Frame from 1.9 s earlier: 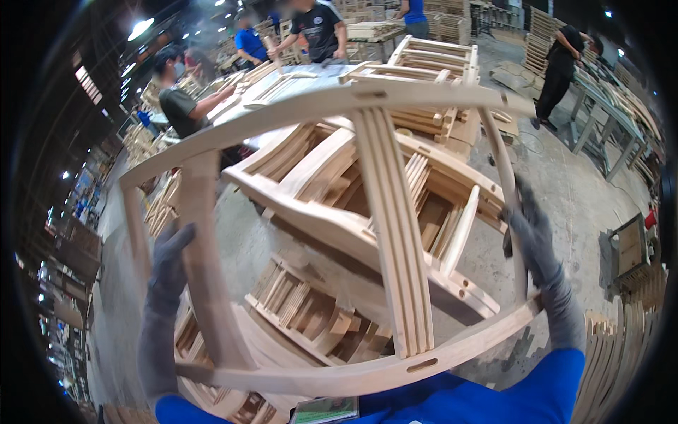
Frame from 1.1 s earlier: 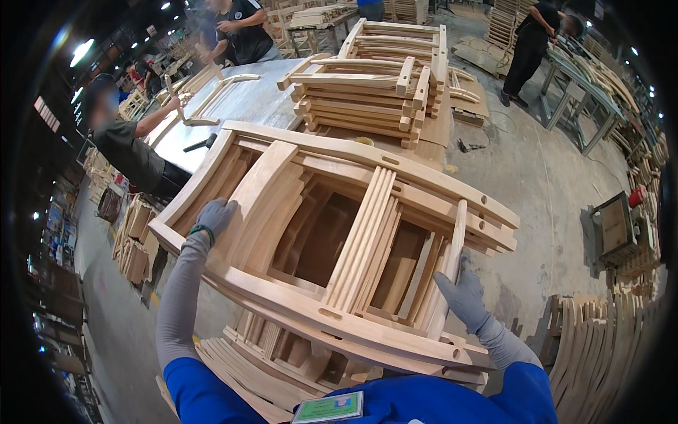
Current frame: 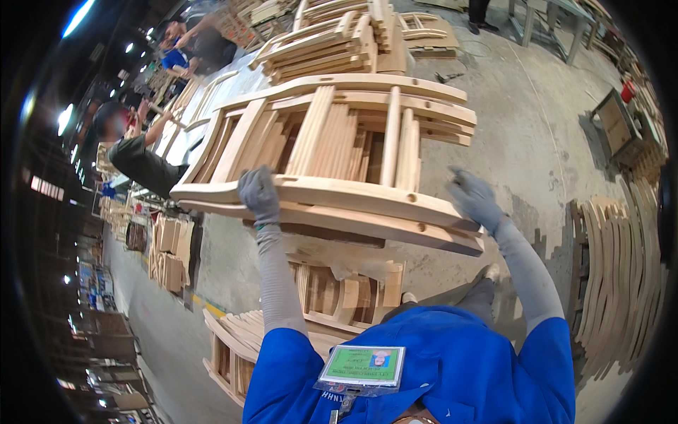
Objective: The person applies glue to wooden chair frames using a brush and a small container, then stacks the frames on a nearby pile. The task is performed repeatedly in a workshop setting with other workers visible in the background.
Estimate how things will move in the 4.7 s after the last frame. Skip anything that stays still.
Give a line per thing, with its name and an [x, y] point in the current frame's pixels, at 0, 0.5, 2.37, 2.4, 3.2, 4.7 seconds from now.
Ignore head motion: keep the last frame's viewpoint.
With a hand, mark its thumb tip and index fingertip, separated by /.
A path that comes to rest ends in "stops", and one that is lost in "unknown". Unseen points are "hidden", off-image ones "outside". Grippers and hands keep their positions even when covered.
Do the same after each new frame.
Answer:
tall wooden chair back frame: [309, 131] [291, 140] [315, 122] stops
small glue cup with flat gray handle: hidden [334, 89] [334, 89] [334, 89] [341, 90] [467, 30]
thin wooden glue brush: hidden [388, 77] [348, 86] [347, 85] [367, 14] outside
left hand: [265, 168]/[271, 170] [294, 178]/[268, 184] [327, 36]/[310, 38] [324, 36]/[310, 37] [332, 99]/[335, 105] [486, 59]/[476, 63]
right hand: [451, 185]/[454, 171] [580, 261]/[577, 261] [370, 104]/[357, 106] [372, 104]/[359, 105] [389, 35]/[380, 39] [441, 10]/[437, 4]

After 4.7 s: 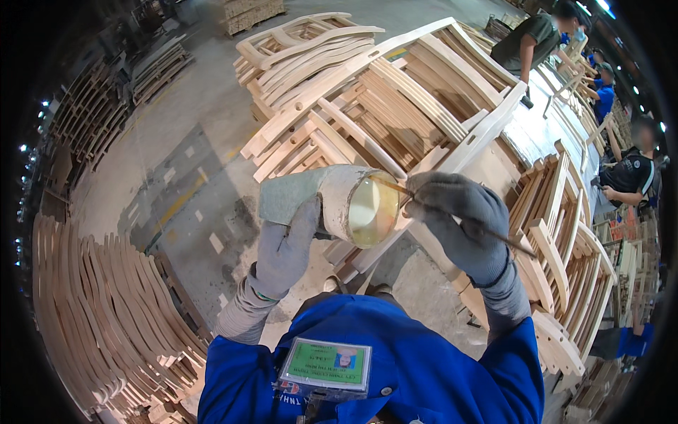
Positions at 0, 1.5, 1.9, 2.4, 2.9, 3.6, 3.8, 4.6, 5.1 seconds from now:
small glue cup with flat gray handle: [350, 204] [281, 202] [280, 204] [280, 208] [304, 207] [283, 187] [269, 186] [232, 214] [242, 213]
thin wooden glue brush: [456, 215] [442, 211] [438, 215] [438, 213] [401, 233] [377, 233] [349, 175] [298, 78] [301, 72]
left hand: [309, 208]/[318, 192] [248, 210]/[254, 196] [245, 213]/[251, 198] [242, 217]/[247, 201] [273, 213]/[279, 200] [255, 210]/[259, 191] [250, 203]/[255, 189] [211, 233]/[214, 220] [218, 236]/[223, 222]
right hand: [418, 212]/[424, 196] [429, 207]/[434, 210] [419, 209]/[427, 217] [413, 208]/[425, 218] [389, 242]/[405, 228] [371, 240]/[384, 228] [362, 173]/[361, 162] [288, 90]/[298, 84] [291, 86]/[297, 84]

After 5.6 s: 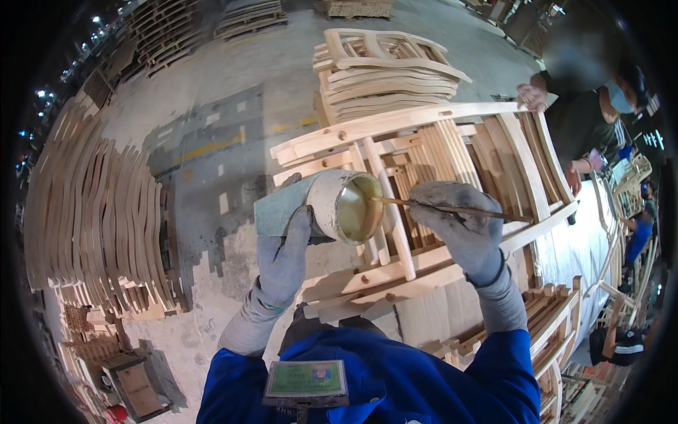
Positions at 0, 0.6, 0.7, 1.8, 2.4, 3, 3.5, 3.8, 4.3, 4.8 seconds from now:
small glue cup with flat gray handle: [339, 207] [408, 196] [408, 189] [357, 188] [355, 191] [356, 194] [349, 194] [347, 195] [383, 184] [456, 212]
thin wooden glue brush: [450, 209] [471, 183] [457, 176] [463, 109] [476, 107] [467, 129] [465, 104] [459, 103] [481, 107] [528, 235]
left hand: [301, 216]/[302, 184] [375, 194]/[382, 180] [376, 188]/[385, 175] [319, 193]/[332, 179] [315, 196]/[326, 180] [313, 199]/[328, 186] [309, 202]/[323, 185] [306, 203]/[315, 184] [344, 184]/[349, 166] [430, 204]/[436, 189]
right hand: [418, 218]/[422, 199] [483, 176]/[474, 175] [471, 165]/[462, 165] [455, 107]/[462, 109] [462, 102]/[465, 106] [478, 127]/[472, 124] [460, 105]/[463, 104] [447, 103]/[452, 105] [472, 104]/[475, 103] [506, 236]/[511, 226]

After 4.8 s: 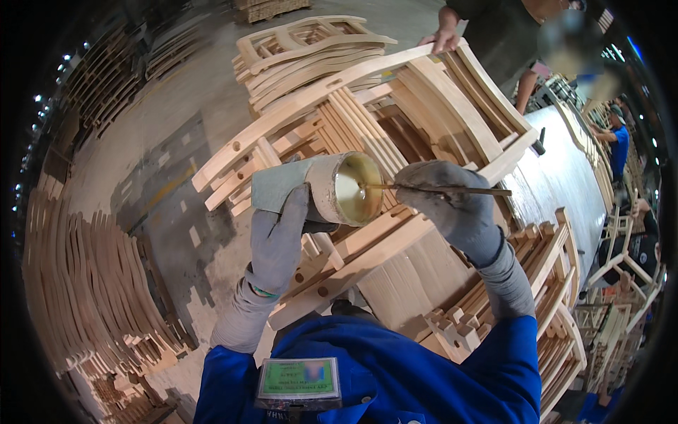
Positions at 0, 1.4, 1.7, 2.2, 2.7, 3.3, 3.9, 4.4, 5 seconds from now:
small glue cup with flat gray handle: [339, 190] [310, 228] [300, 228] [257, 234] [172, 246] [390, 380] [485, 400] [532, 369] [535, 365]
thin wooden glue brush: [436, 190] [448, 171] [429, 187] [455, 174] [495, 185] [462, 387] outside [516, 422] [524, 416]
left hand: [299, 192]/[310, 172] [265, 236]/[278, 214] [252, 238]/[264, 215] [216, 256]/[229, 230] [182, 280]/[153, 249] [361, 377]/[379, 348] [481, 391]/[491, 377] [518, 373]/[529, 355] [529, 362]/[537, 342]
right hand: [404, 200]/[407, 186] [435, 184]/[441, 180] [422, 201]/[427, 192] [441, 190]/[446, 179] [490, 188]/[485, 181] [470, 394]/[472, 384] outside outside [521, 419]/[528, 418]

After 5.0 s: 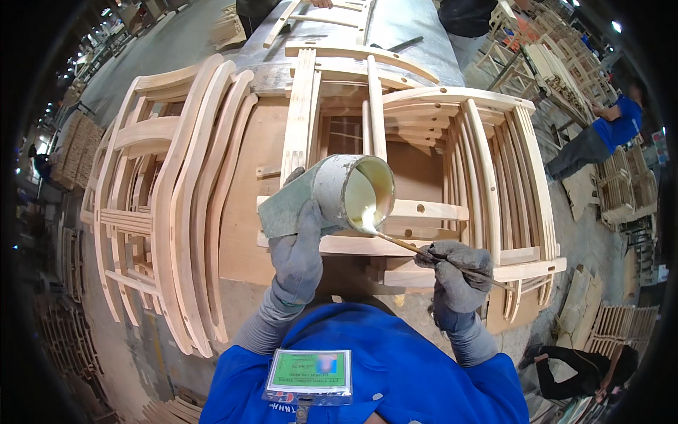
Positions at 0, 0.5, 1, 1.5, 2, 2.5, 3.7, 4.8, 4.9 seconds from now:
small glue cup with flat gray handle: [347, 194] [312, 206] [301, 210] [262, 211] [285, 201] [257, 174] [272, 160] [249, 140] [252, 140]
thin wooden glue brush: [440, 260] [462, 194] [451, 188] [451, 192] [397, 214] [337, 221] [414, 36] [379, 43] [341, 77]
left hand: [310, 207]/[301, 176] [274, 218]/[272, 193] [263, 226]/[256, 201] [226, 230]/[237, 205] [242, 220]/[231, 188] [224, 202]/[219, 175] [251, 179]/[245, 160] [220, 157]/[214, 142] [222, 156]/[215, 140]
right hand: [442, 265]/[453, 257] [455, 192]/[456, 192] [434, 194]/[441, 196] [440, 193]/[446, 197] [369, 222]/[377, 203] [363, 240]/[361, 230] [405, 36]/[409, 41] [368, 45]/[367, 44] [340, 73]/[342, 65]

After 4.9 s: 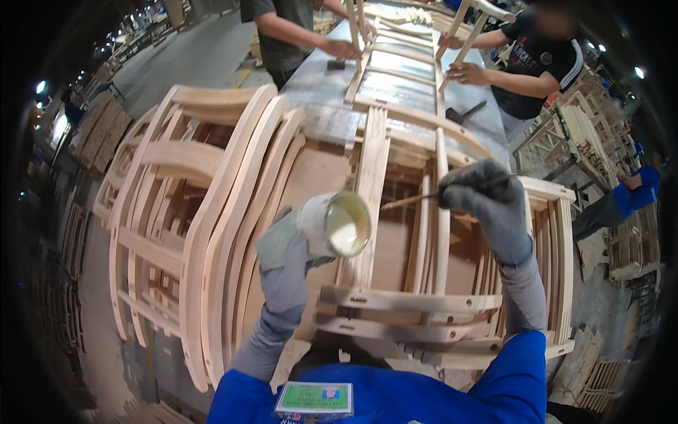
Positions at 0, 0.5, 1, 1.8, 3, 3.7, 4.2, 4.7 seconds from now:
small glue cup with flat gray handle: [334, 226] [331, 247] [338, 220] [273, 216] [274, 216] [284, 222] [366, 280] [357, 317]
thin wooden glue brush: [453, 192] [433, 259] [396, 197] [419, 90] [409, 76] [434, 88] [467, 295] [430, 299]
left hand: [298, 240]/[286, 212] [297, 260]/[292, 227] [299, 230]/[302, 207] [250, 231]/[255, 214] [246, 229]/[252, 212] [251, 236]/[250, 211] [324, 295]/[313, 256] [312, 327]/[316, 296]
right hand: [454, 189]/[456, 177] [426, 264]/[430, 252] [418, 181]/[405, 183] [416, 78]/[420, 84] [395, 72]/[406, 76] [431, 84]/[432, 85] [444, 301]/[447, 292] [458, 292]/[445, 287]

